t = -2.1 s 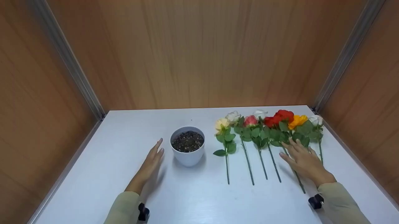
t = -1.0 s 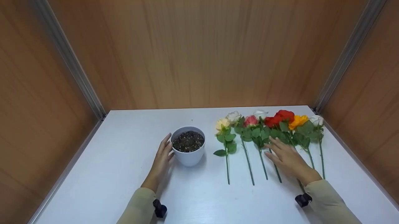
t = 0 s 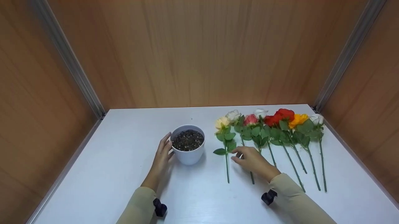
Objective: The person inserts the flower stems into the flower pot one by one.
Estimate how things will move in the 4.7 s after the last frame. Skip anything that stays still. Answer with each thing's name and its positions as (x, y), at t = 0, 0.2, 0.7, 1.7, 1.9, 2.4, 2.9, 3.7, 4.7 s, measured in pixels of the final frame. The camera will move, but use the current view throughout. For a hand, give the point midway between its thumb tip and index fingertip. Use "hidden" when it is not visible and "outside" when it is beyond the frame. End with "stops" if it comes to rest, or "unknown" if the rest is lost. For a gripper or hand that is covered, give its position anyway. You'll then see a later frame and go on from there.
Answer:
pale yellow rose: (224, 139) (224, 139) (224, 139) (218, 126) (215, 122) (206, 107) (198, 96) (193, 97) (179, 109)
right hand: (228, 156) (225, 157) (222, 160) (217, 148) (216, 143) (206, 130) (195, 120) (184, 118) (176, 127)

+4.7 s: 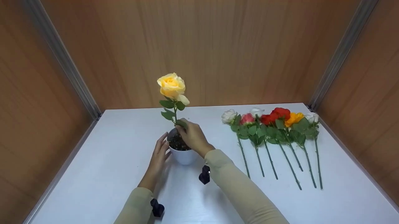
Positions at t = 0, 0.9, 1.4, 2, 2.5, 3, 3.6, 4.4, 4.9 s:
right hand: (173, 126) (173, 130) (174, 130) (172, 128) (175, 126) (187, 126) (219, 133) (238, 152) (237, 152)

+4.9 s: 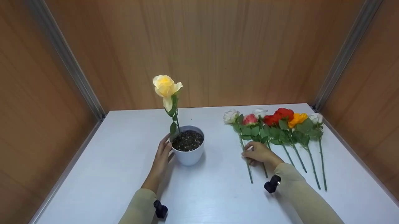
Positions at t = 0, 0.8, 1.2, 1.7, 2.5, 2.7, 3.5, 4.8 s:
white rose with pale pink center: (241, 139) (236, 125) (231, 113) (223, 99) (207, 83) (202, 82) (195, 87) (183, 99)
right hand: (240, 152) (235, 142) (229, 134) (221, 126) (203, 113) (199, 112) (187, 111) (181, 122)

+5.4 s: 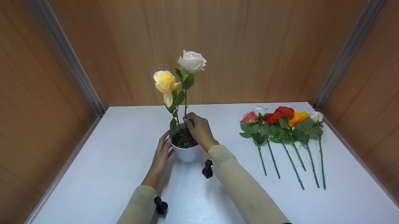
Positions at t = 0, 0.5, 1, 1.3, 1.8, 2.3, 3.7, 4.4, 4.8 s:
right hand: (181, 119) (181, 120) (181, 121) (180, 123) (181, 122) (180, 122) (203, 131) (239, 143) (253, 149)

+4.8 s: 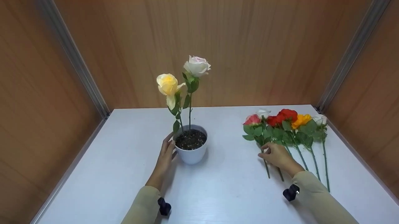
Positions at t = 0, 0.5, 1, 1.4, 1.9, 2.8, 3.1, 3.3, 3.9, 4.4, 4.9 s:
coral pink rose: (259, 140) (259, 140) (258, 140) (254, 135) (244, 123) (220, 101) (214, 91) (213, 90) (212, 94) (205, 97) (200, 98)
right hand: (256, 152) (259, 157) (258, 158) (254, 153) (243, 145) (216, 126) (209, 118) (206, 116) (199, 118) (195, 120) (193, 122)

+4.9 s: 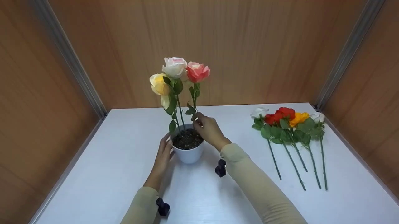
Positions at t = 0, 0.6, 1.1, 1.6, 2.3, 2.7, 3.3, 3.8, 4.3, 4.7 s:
coral pink rose: (195, 98) (196, 99) (200, 101) (192, 104) (189, 106) (190, 103) stops
right hand: (190, 121) (189, 122) (190, 121) (186, 124) (186, 127) (186, 125) (186, 125) (186, 125) (189, 126) (199, 130)

